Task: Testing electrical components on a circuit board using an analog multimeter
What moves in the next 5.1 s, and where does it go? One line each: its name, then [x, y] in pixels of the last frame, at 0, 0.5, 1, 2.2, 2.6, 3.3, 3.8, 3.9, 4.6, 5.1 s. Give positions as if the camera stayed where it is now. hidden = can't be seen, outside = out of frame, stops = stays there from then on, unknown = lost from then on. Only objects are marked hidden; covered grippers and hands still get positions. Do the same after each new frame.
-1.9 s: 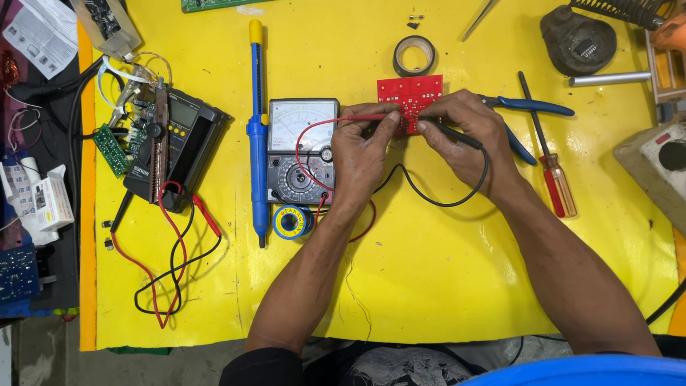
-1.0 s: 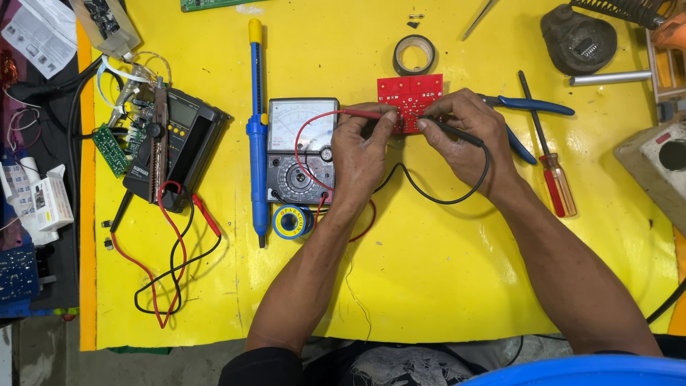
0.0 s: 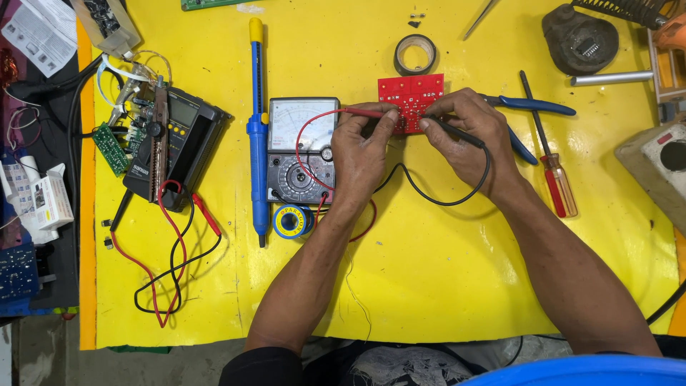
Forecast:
black multimeter test probe: [456, 131] [457, 132] [471, 126] [467, 128] stops

